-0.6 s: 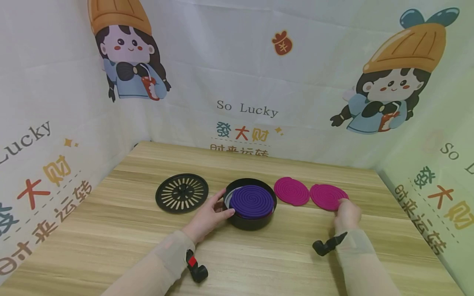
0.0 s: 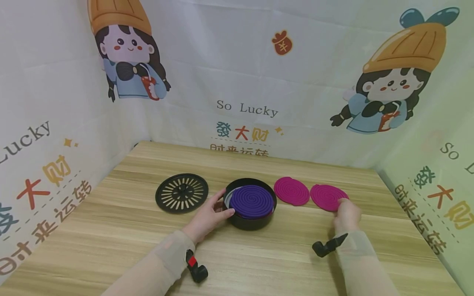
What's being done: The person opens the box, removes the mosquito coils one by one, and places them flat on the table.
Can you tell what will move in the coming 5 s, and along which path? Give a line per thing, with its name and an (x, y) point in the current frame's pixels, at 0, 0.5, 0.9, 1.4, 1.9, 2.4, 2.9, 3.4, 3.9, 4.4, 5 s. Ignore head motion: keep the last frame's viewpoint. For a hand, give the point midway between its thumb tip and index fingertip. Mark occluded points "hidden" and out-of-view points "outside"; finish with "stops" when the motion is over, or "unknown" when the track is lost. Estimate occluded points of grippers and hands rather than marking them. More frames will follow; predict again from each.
right hand: (328, 196) (329, 196) (329, 195) (332, 196) (315, 184) (278, 183) (259, 186) (255, 188) stops

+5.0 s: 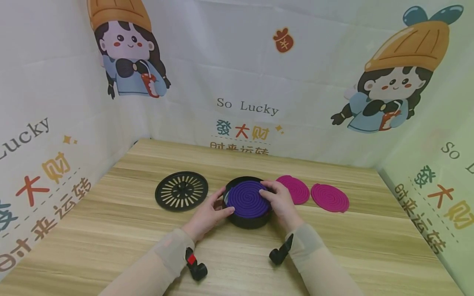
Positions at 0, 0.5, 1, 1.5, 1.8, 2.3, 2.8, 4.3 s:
purple mosquito coil: (248, 198) (248, 197) (248, 197) (248, 197) (248, 197) (248, 198) (249, 196) (281, 188)
right hand: (253, 184) (253, 182) (253, 183) (253, 182) (252, 183) (253, 184) (254, 183) (286, 180)

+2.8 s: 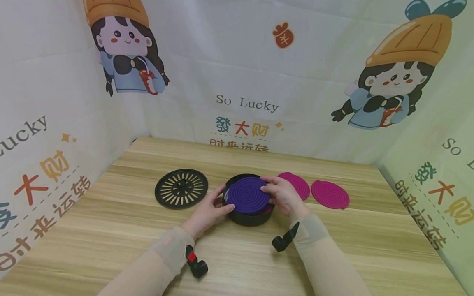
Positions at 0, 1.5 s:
purple mosquito coil: (249, 194) (282, 186)
right hand: (254, 181) (286, 177)

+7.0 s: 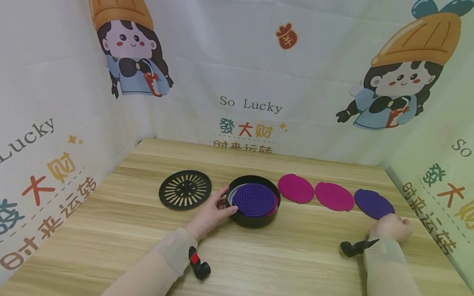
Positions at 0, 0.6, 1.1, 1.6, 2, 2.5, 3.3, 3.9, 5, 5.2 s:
right hand: (382, 212) (371, 205) (333, 188) (296, 180) (275, 178) (266, 177) (261, 179) (257, 179) (259, 176) (261, 177)

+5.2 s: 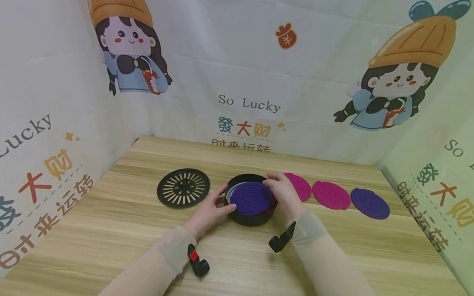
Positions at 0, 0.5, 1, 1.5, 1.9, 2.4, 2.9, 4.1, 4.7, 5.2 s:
purple mosquito coil: (251, 197) (251, 197) (251, 196) (250, 196) (250, 195) (250, 195) (251, 195) (250, 195) (252, 193) (255, 188)

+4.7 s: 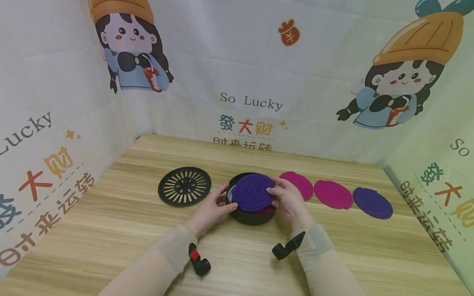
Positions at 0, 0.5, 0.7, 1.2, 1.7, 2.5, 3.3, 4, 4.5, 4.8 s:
purple mosquito coil: (253, 192) (257, 187) (261, 186) (280, 186) (300, 194) (305, 211) (303, 217) stops
right hand: (261, 180) (265, 178) (268, 177) (285, 179) (304, 187) (309, 202) (306, 207) (308, 209) stops

